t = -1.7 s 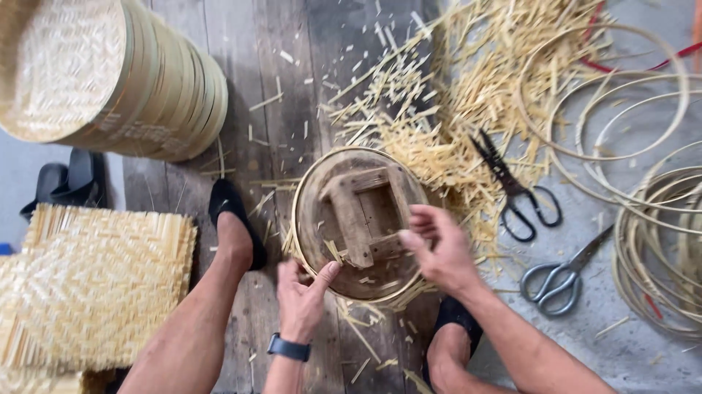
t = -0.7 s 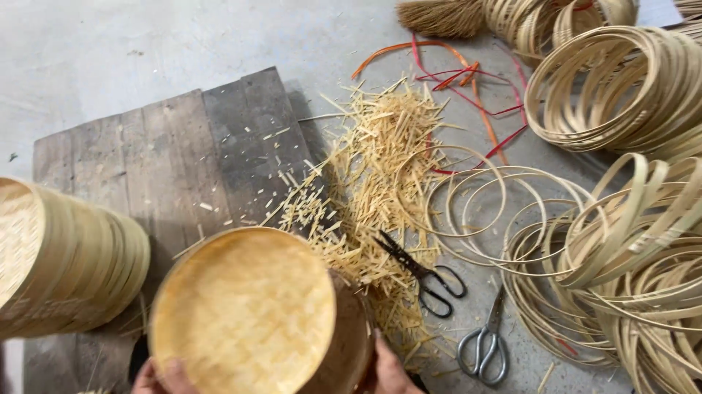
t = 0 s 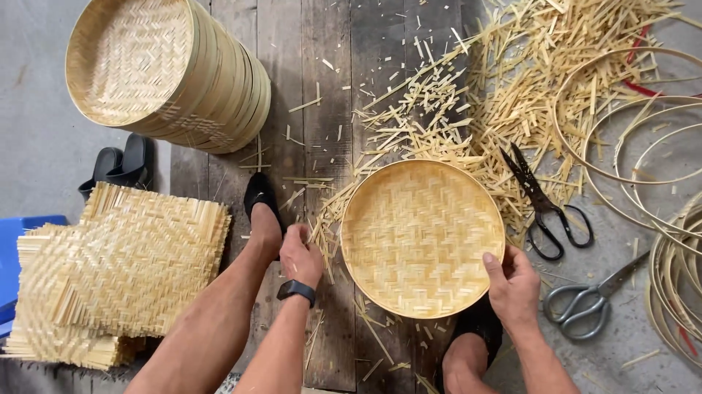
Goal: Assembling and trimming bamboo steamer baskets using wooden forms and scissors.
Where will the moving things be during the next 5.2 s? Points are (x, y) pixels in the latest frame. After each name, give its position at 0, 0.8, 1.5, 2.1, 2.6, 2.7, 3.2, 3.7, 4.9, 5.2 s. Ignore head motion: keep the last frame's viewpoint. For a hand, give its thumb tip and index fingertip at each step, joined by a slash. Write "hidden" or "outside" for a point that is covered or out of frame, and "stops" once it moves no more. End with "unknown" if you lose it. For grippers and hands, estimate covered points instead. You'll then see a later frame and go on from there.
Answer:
round woven bamboo tray: (422, 238) (87, 23) (108, 53) (139, 56) stops
round wooden form: (422, 249) (411, 230) (411, 230) (411, 230) (411, 230) (411, 230) hidden hidden hidden hidden
woven bamboo mat: (143, 260) (143, 260) (143, 260) (116, 259) (97, 266) (61, 275) (389, 232) (395, 222) (407, 222) (395, 221)
thin bamboo hoop: (636, 115) (636, 115) (636, 115) (636, 115) (636, 115) (636, 115) (636, 115) (636, 115) (636, 115) (675, 91)
left hand: (317, 238)/(317, 228) (137, 90)/(155, 86) (143, 102)/(154, 109) (215, 272)/(167, 245) (171, 290)/(168, 291) (137, 295)/(135, 292) (357, 318)/(360, 295) (339, 229)/(328, 236) (348, 225)/(334, 227) (338, 228)/(329, 227)
right hand: (488, 256)/(496, 246) (486, 287)/(489, 288) (488, 287)/(493, 290) (479, 267)/(484, 280) (481, 291)/(480, 291) (483, 290)/(481, 290) (506, 228)/(481, 229) (474, 240)/(486, 234) (479, 209)/(493, 181) (610, 174)/(641, 138)

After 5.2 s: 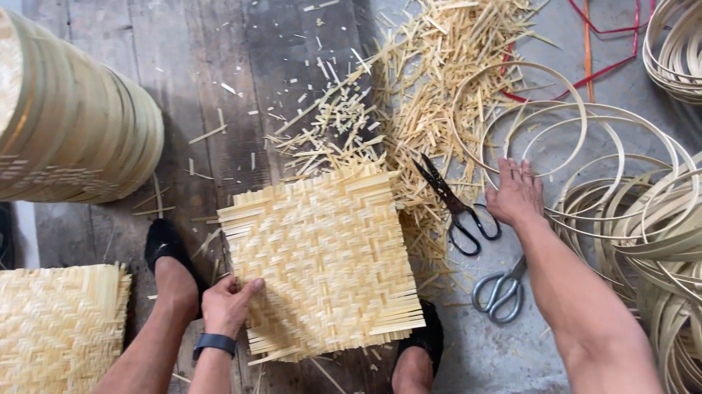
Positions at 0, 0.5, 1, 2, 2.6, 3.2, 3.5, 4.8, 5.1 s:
woven bamboo mat: (320, 263) (337, 263) stops
thin bamboo hoop: (519, 123) (521, 195) outside outside outside outside outside (263, 341) (283, 295)
left hand: (260, 283)/(249, 283) (273, 244)/(222, 206) (248, 264)/(272, 288) (254, 279)/(265, 310) (295, 271)/(282, 309) (311, 266)/(300, 302) (273, 255)/(282, 293) (219, 265)/(237, 255) (260, 264)/(252, 252)
right hand: (490, 190)/(505, 159) (578, 204)/(560, 192) (532, 220)/(501, 242) (540, 243)/(495, 240) (496, 263)/(465, 257) (486, 264)/(510, 301) (498, 244)/(506, 283) (406, 244)/(410, 227) (398, 242)/(404, 236)

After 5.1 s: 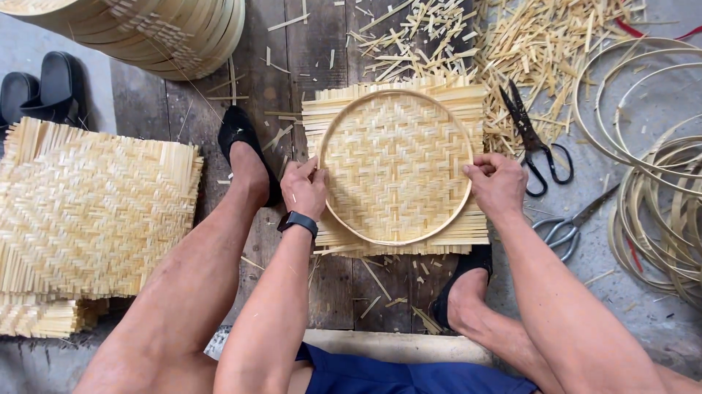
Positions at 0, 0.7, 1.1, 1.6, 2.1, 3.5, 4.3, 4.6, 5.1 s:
left hand: (322, 170)/(315, 156) (324, 174)/(320, 166) (329, 180)/(322, 171) (327, 177)/(320, 168) (323, 177)/(318, 174) (329, 177)/(323, 171) (385, 95)/(385, 96) (387, 97)/(382, 102) (389, 92)/(385, 92)
right hand: (468, 168)/(475, 164) (473, 165)/(482, 161) (474, 167)/(482, 163) (411, 193)/(411, 191) (358, 237)/(354, 227) (376, 270)/(371, 249) (374, 251)/(373, 201) (354, 238)/(358, 202) (358, 233)/(351, 210)

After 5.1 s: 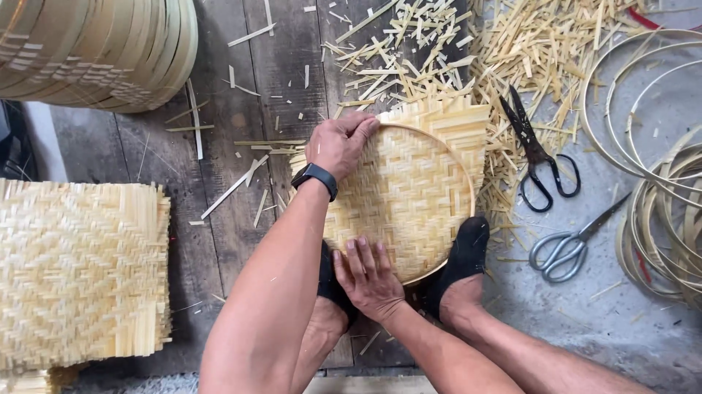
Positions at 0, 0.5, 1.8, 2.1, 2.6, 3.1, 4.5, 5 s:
woven bamboo mat: (397, 195) (396, 186) (394, 217) (395, 220) (389, 183) (398, 208) (390, 222) (391, 225)
thin bamboo hoop: (397, 204) (398, 198) (394, 220) (396, 223) (389, 188) (397, 213) (388, 220) (388, 221)
black scissors: (535, 153) (535, 153) (535, 153) (535, 153) (535, 153) (535, 153) (510, 225) (485, 208)
left hand: (376, 120)/(371, 117) (376, 120)/(372, 109) (382, 122)/(372, 142) (348, 139)/(342, 158) (278, 139)/(297, 144) (309, 180)/(318, 200) (444, 235)/(399, 183) (438, 235)/(399, 182)
right hand: (349, 269)/(339, 247) (357, 271)/(351, 229) (442, 135)/(442, 170) (451, 153)/(442, 175) (525, 114)/(517, 136) (498, 197)/(487, 197) (499, 253)/(517, 242) (496, 225)/(505, 229)

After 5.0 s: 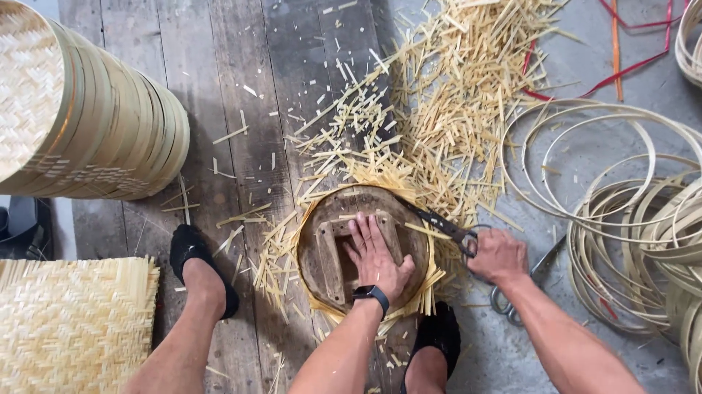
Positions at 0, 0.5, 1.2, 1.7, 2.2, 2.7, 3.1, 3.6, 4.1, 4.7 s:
round wooden form: (364, 250) (363, 248) (367, 249) (366, 258) (368, 259) (364, 265) (364, 268) (361, 268) (360, 268) (352, 268)
woven bamboo mat: (367, 254) (366, 252) (369, 253) (367, 263) (366, 261) (361, 267) (362, 271) (360, 269) (356, 269) (350, 267)
thin bamboo hoop: (364, 251) (363, 249) (367, 250) (367, 260) (368, 260) (363, 266) (363, 270) (362, 269) (359, 269) (353, 267)
black scissors: (455, 232) (462, 241) (425, 209) (429, 211) (447, 241) (426, 224) (439, 228) (433, 221) (421, 222) (433, 231)
left hand: (410, 259)/(368, 215) (409, 258)/(366, 214) (402, 276)/(379, 221) (384, 298)/(388, 238) (415, 256)/(359, 228) (412, 263)/(375, 229) (410, 285)/(404, 255) (403, 306)/(407, 282) (383, 321)/(391, 307) (391, 250)/(331, 228)
right hand: (468, 247)/(479, 250) (473, 251)/(488, 266) (448, 234)/(464, 215) (443, 230)/(458, 214) (458, 256)/(479, 247) (444, 241)/(464, 226) (453, 234)/(464, 227) (444, 231)/(459, 220) (440, 235)/(457, 225) (442, 247)/(468, 234)

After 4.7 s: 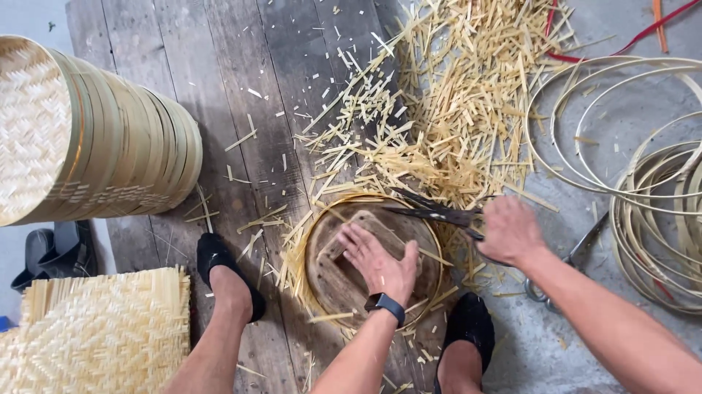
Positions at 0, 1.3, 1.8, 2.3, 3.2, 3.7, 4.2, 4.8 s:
black scissors: (458, 218) (472, 223) (478, 221) (469, 219) (457, 214) (458, 244) (465, 231) (439, 210)
left hand: (412, 242)/(348, 224) (423, 281)/(387, 223) (416, 305)/(407, 241) (420, 277)/(370, 246) (427, 284)/(386, 243) (431, 289)/(392, 244) (434, 293)/(392, 245) (427, 305)/(397, 251)
right hand: (470, 235)/(498, 218) (490, 228)/(500, 229) (493, 233)/(507, 238) (486, 232)/(493, 223) (481, 225)/(486, 215) (466, 266)/(493, 253) (472, 247)/(496, 230) (452, 226)/(473, 209)

